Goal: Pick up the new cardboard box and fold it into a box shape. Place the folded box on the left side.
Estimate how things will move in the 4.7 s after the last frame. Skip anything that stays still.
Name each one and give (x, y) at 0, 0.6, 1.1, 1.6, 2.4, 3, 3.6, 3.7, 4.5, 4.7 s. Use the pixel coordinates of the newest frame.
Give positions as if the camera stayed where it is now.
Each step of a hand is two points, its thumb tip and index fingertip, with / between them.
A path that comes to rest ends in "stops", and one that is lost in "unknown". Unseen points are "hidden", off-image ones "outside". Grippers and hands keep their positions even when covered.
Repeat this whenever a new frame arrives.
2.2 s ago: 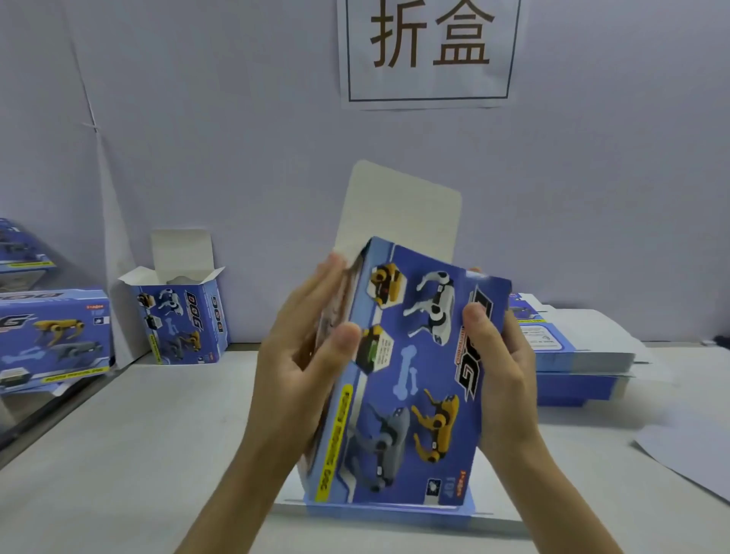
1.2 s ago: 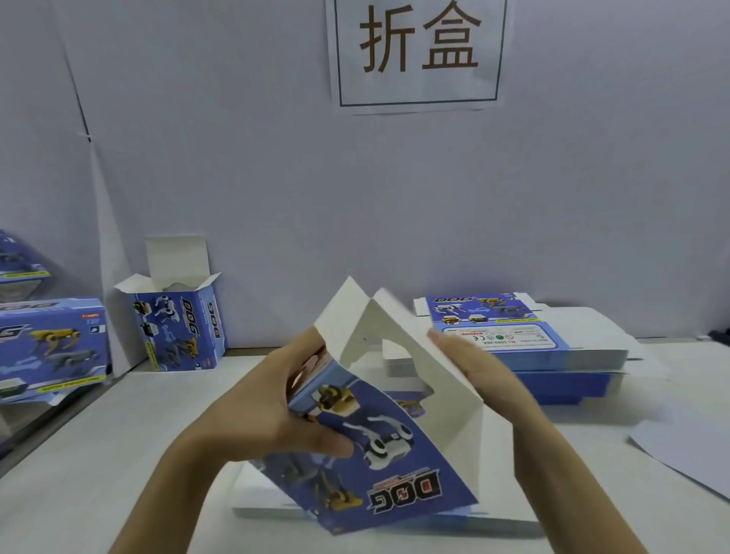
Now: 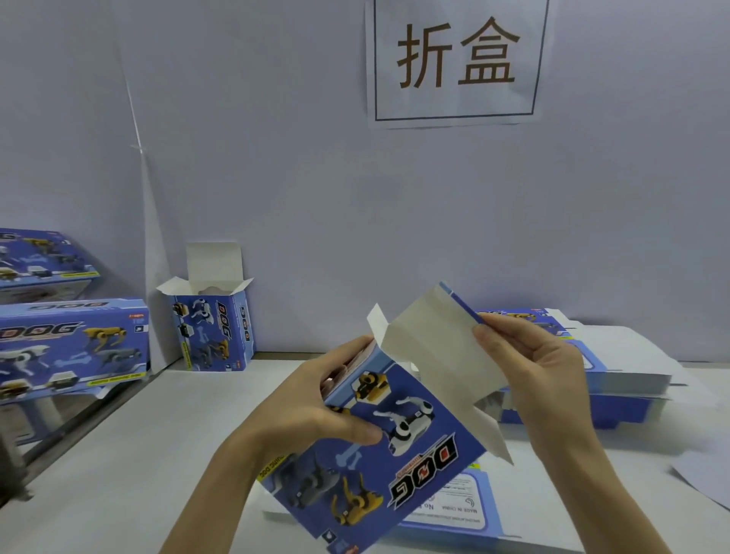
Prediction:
blue robot-dog toy box: (374, 445) (365, 391) (272, 343) (80, 280) stops
blue robot-dog toy box: (212, 327) (212, 327) (212, 327) (210, 325) (104, 202) (292, 327) (4, 155) outside stops
blue robot-dog toy box: (445, 500) (445, 500) (445, 500) (445, 500) (445, 500) (445, 500) (445, 500) (445, 500) (406, 467) (406, 472)
left hand: (380, 437)/(382, 346) (368, 383)/(352, 326) (220, 391)/(227, 378) (221, 329)/(214, 296) (75, 184)/(110, 191) (257, 331)/(265, 334) (252, 391)/(261, 397) (291, 410)/(298, 412) (389, 441)/(375, 414) (395, 428)/(387, 388)
right hand: (479, 328)/(477, 316) (467, 321)/(498, 274) (300, 370)/(300, 344) (279, 398)/(277, 381) (292, 392)/(277, 387) (307, 331)/(302, 346) (160, 279)/(180, 295) (242, 333)/(253, 338) (402, 456)/(426, 417) (405, 454)/(424, 405)

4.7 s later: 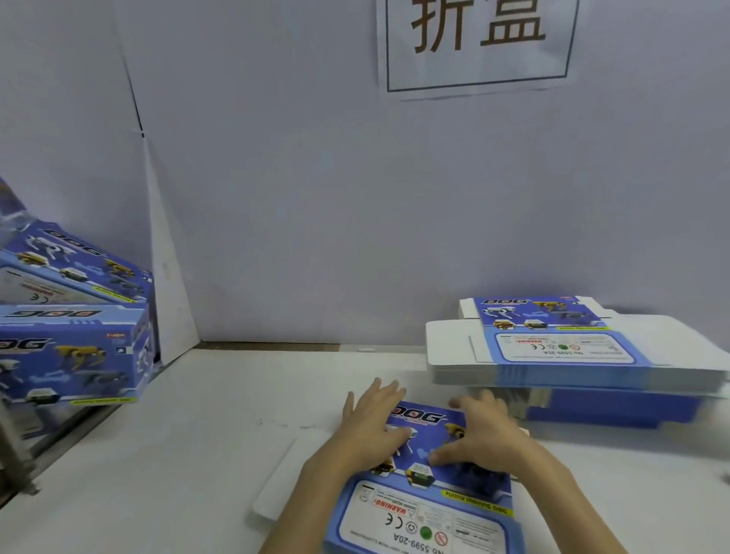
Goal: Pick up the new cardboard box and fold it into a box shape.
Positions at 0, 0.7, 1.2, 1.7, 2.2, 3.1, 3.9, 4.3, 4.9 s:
blue robot-dog toy box: (424, 480) (428, 480) (425, 429) (429, 280) (466, 274) (454, 322) (467, 347) (480, 319) (506, 321)
left hand: (411, 425)/(403, 382) (412, 408)/(403, 370) (374, 362)/(359, 342) (340, 292)/(338, 278) (387, 296)/(349, 243) (379, 336)/(364, 309) (376, 325)/(372, 315) (449, 356)/(389, 262) (446, 402)/(398, 288)
right hand: (423, 453)/(442, 401) (419, 406)/(420, 367) (463, 339)/(465, 303) (480, 312)/(505, 268) (485, 297)/(510, 266) (475, 339)/(477, 337) (499, 320)/(488, 304) (478, 321)/(475, 309) (504, 312)/(476, 289)

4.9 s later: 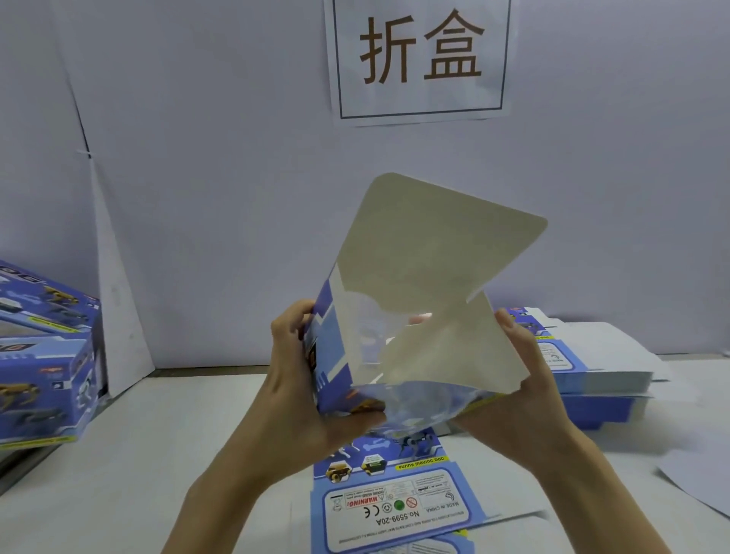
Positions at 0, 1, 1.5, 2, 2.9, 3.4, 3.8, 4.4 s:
blue robot-dog toy box: (405, 348) (417, 343) (393, 353) (386, 358) (387, 336) (338, 349) (341, 358) (339, 358)
left hand: (389, 421)/(340, 312) (371, 413)/(345, 282) (375, 356)/(359, 323) (322, 331)/(310, 336) (392, 428)/(306, 263) (377, 435)/(334, 280) (397, 431)/(351, 289) (397, 427)/(350, 291)
right hand: (441, 330)/(419, 308) (473, 342)/(488, 377) (443, 333)/(464, 369) (437, 335)/(442, 367) (459, 318)/(433, 317) (488, 312)/(481, 288) (529, 289)/(496, 275) (480, 305)/(470, 288)

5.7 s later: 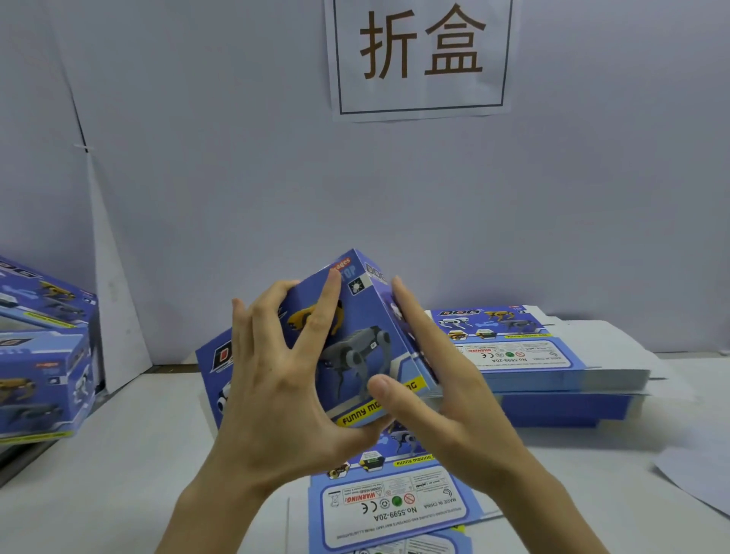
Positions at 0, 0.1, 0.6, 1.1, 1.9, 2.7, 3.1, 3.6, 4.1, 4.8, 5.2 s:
blue robot-dog toy box: (325, 348) (333, 346) (325, 331) (334, 301) (399, 436) (398, 432) (395, 432) (403, 445) (397, 429) (381, 407) (382, 412)
left hand: (394, 403)/(332, 272) (402, 399)/(331, 269) (398, 382)/(333, 280) (267, 313)/(231, 300) (385, 414)/(348, 322) (371, 418)/(324, 349) (386, 426)/(349, 382) (386, 445)/(361, 400) (370, 418)/(363, 387) (342, 384)/(347, 349) (340, 397)/(343, 340)
right hand: (370, 379)/(385, 279) (382, 362)/(381, 288) (391, 361)/(397, 309) (388, 378)/(392, 330) (468, 351)/(446, 334) (447, 385)/(446, 345) (437, 379)/(431, 349) (406, 286)/(413, 297) (418, 302)/(423, 307) (444, 236)/(430, 244) (436, 271)/(424, 260)

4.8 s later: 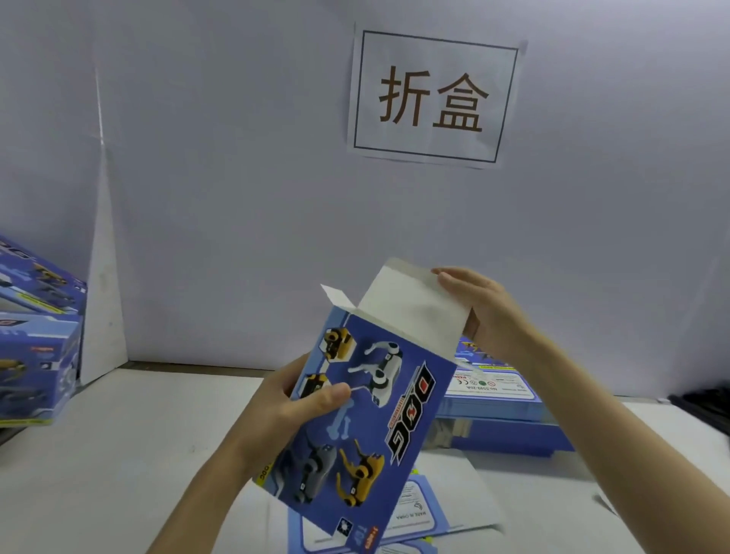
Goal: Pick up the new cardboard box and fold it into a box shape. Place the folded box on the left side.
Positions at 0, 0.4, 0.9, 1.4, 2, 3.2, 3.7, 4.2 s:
blue robot-dog toy box: (359, 423) (359, 428) (358, 418) (376, 360) (368, 367) outside hidden hidden
blue robot-dog toy box: (405, 508) (405, 508) (405, 508) (405, 508) (405, 508) (405, 508) (353, 480) (357, 470)
left hand: (352, 393)/(352, 363) (345, 404)/(345, 354) (359, 390)/(338, 334) (345, 356)/(356, 351) (349, 352)/(351, 349) unknown
right hand: (441, 272)/(428, 277) (431, 301)/(421, 290) (434, 281)/(433, 272) (410, 352)/(427, 313) (391, 388)/(418, 321) unknown

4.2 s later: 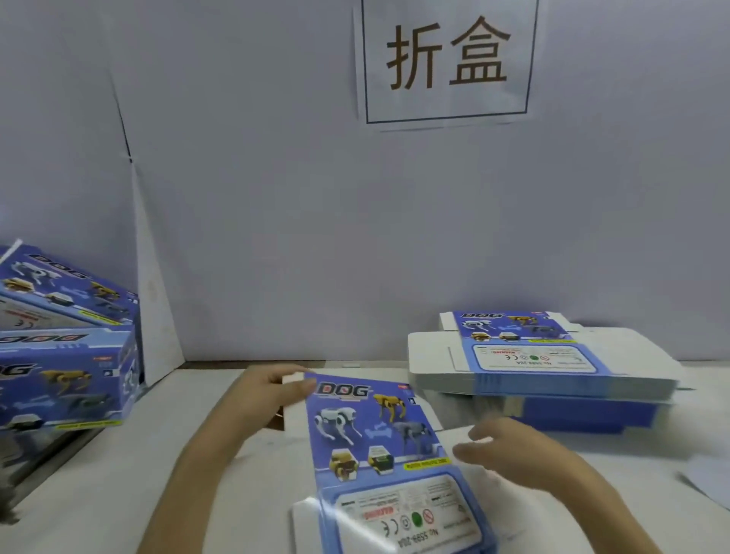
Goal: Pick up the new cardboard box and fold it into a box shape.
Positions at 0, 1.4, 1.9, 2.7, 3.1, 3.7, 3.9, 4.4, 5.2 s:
blue robot-dog toy box: (382, 468) (472, 362) (447, 363) (453, 356) (463, 330) (472, 350) (467, 349) (438, 330) (428, 354)
left hand: (315, 382)/(318, 382) (408, 346)/(373, 291) (371, 353)/(349, 327) (360, 343)/(355, 332) (411, 383)/(364, 304) (415, 418)/(378, 332) (445, 418)/(390, 325) (391, 339)/(343, 277) (343, 333)/(341, 333)
right hand: (454, 447)/(474, 448) (471, 333)/(459, 354) (469, 345)/(476, 372) (481, 345)/(483, 365) (514, 315)/(460, 312) (550, 324)/(477, 312) (496, 348)/(469, 338) (482, 352)/(463, 358) (471, 352)/(467, 386)

